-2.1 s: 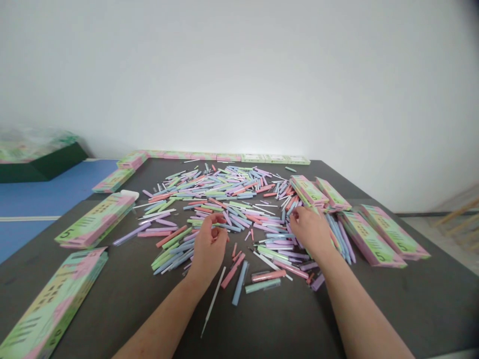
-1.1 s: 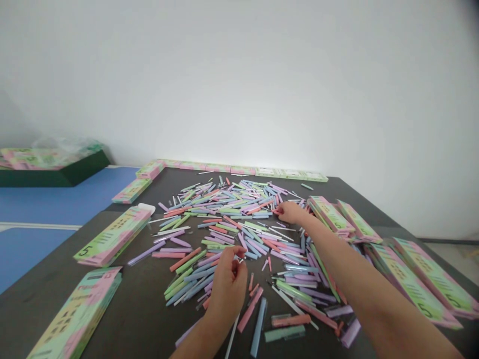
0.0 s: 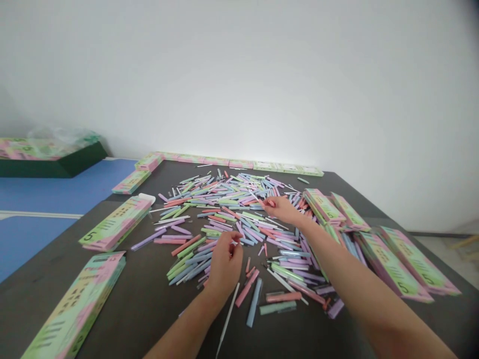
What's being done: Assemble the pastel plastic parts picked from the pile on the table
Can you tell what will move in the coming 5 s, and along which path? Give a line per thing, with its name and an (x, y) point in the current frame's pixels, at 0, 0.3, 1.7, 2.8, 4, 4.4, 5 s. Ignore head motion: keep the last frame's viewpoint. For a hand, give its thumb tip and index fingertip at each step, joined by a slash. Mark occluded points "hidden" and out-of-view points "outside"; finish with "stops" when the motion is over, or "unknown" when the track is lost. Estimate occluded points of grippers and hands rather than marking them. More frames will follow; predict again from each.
pink pen barrel: (268, 204) (263, 242) (240, 242) (233, 238) (233, 240) (246, 256) (248, 250)
white pen refill: (258, 198) (251, 228) (267, 259) hidden hidden hidden hidden
small pink plastic insert: (248, 264) (248, 264) (248, 264) (248, 267) (255, 246) (261, 252) (258, 242)
left hand: (237, 246)/(242, 237) (243, 236)/(242, 226) (234, 230)/(232, 236) (230, 228)/(232, 228) (235, 234)/(233, 221) (252, 242)/(254, 230) (259, 254)/(260, 237)
right hand: (263, 207)/(266, 211) (254, 230)/(254, 239) (263, 261)/(256, 261) (254, 265)/(244, 267) (256, 252)/(254, 250) (261, 249)/(254, 242) (263, 242)/(259, 236)

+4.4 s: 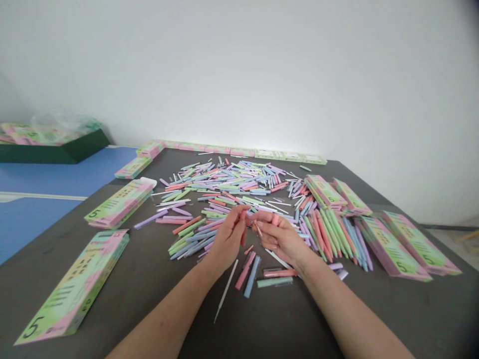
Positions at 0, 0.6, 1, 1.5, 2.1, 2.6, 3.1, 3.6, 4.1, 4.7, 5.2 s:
pink pen barrel: (244, 232) (246, 228) (249, 228) (252, 227) (251, 227) (249, 228) (235, 215) (227, 216) (237, 220) (256, 228) (254, 230)
white pen refill: hidden hidden hidden hidden hidden hidden (267, 230) (266, 228) (265, 205) (275, 208) (264, 213)
small pink plastic insert: (258, 229) (255, 220) (266, 211) (258, 218) (257, 220) hidden hidden hidden hidden hidden hidden
left hand: (249, 219)/(252, 209) (256, 231)/(258, 216) (258, 231)/(262, 221) (259, 230)/(261, 234) (258, 229)/(255, 225) (257, 228)/(254, 225) (241, 218)/(240, 210) (235, 213)/(237, 208) (240, 215)/(245, 211) (261, 231)/(265, 232) (260, 228)/(264, 230)
right hand: (258, 225)/(251, 220) (261, 218)/(257, 215) (270, 212)/(270, 205) (260, 219)/(258, 213) (257, 220)/(254, 218) (259, 222)/(253, 220) (277, 208)/(275, 207) (271, 227)/(271, 229) (266, 216)/(265, 217) (275, 210)/(274, 211) (276, 209)/(272, 199)

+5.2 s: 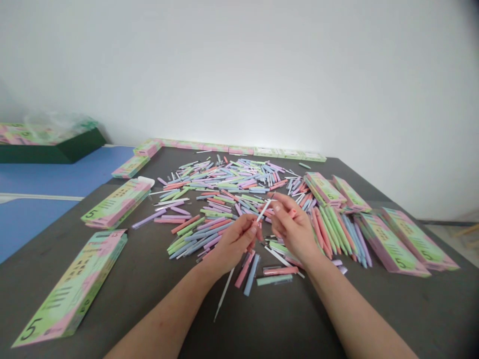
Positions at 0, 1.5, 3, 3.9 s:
pink pen barrel: (253, 228) (234, 225) (219, 217) (221, 220)
white pen refill: (263, 211) (234, 201) (216, 191) (220, 194)
left hand: (259, 226)/(263, 228) (239, 210)/(240, 206) (224, 202)/(223, 201) (226, 206)/(225, 203)

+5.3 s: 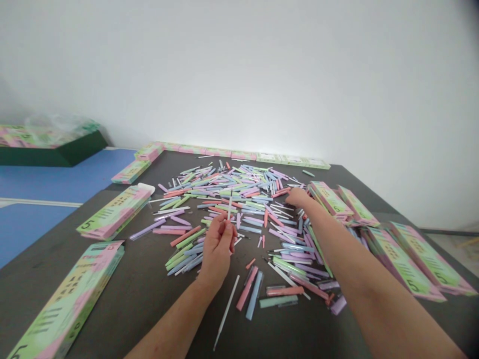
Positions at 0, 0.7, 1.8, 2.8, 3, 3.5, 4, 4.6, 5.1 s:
pink pen barrel: (227, 230) (240, 239) (239, 245) (247, 259) (247, 260) (247, 261) (246, 260) stops
white pen refill: (230, 208) (253, 221) (258, 232) (267, 249) (267, 250) (268, 250) (265, 249) (261, 244) (263, 245)
pink pen tube: (282, 191) (291, 189) (316, 228) (327, 254) (328, 255) (318, 260) (307, 252) (292, 235) (309, 236)
left hand: (234, 223)/(234, 218) (250, 235)/(253, 232) (251, 243)/(254, 238) (253, 261)/(259, 257) (253, 261)/(259, 258) (254, 262)/(259, 257) (251, 260)/(256, 256) (249, 256)/(254, 252) (249, 257)/(254, 253)
right hand: (284, 199)/(285, 194) (278, 192)/(276, 195) (296, 219)/(290, 216) (303, 243)/(298, 237) (301, 243)/(297, 237) (289, 248)/(286, 242) (280, 248)/(278, 247) (295, 238)/(284, 227) (302, 241)/(301, 233)

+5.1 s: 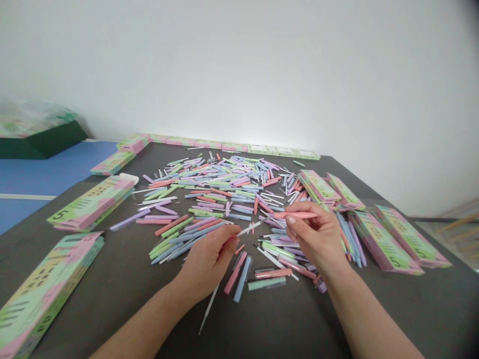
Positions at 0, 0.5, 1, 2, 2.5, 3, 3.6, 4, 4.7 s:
pink pen barrel: (231, 240) (233, 243) (238, 245) (238, 244) (235, 245) (236, 243) (236, 244) (235, 263) (234, 262)
white pen refill: (249, 228) (253, 232) (247, 242) (248, 237) (249, 235) (252, 231) (252, 235) (258, 234) (258, 233)
pink pen tube: (294, 215) (285, 222) (266, 236) (261, 238) (274, 221) (299, 212) (283, 229) (285, 221) (282, 221)
left hand: (235, 240)/(241, 237) (237, 244)/(243, 241) (242, 248)/(245, 243) (241, 247)/(246, 242) (239, 244)/(245, 244) (239, 243)/(245, 246) (240, 244)/(245, 239) (248, 250)/(257, 261) (248, 248)/(249, 244)
right hand: (287, 219)/(287, 213) (276, 227)/(276, 221) (259, 243)/(258, 237) (252, 245)/(251, 239) (270, 225)/(265, 223) (300, 207)/(295, 217) (261, 226)/(256, 231) (267, 219)/(263, 225) (267, 217)/(265, 227)

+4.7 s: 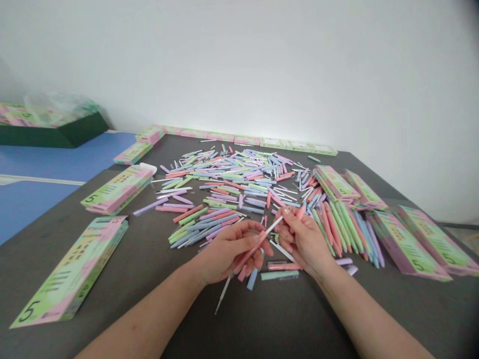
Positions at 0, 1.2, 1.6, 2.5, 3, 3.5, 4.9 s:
pink pen barrel: (251, 250) (252, 218) (257, 219) (273, 221) (277, 218) (275, 219) (273, 219)
pink pen tube: (300, 214) (300, 223) (300, 223) (312, 218) (317, 211) (313, 213) (312, 215)
left hand: (264, 238)/(265, 234) (242, 212)/(239, 209) (248, 216)/(248, 213) (256, 233)/(264, 231) (255, 233)/(262, 230) (259, 232)/(260, 228) (261, 230)/(258, 236)
right hand: (284, 209)/(281, 219) (280, 222)/(269, 220) (279, 221)/(271, 218) (291, 213)/(283, 207) (301, 204)/(290, 204) (297, 205)/(288, 206) (294, 210)/(285, 209)

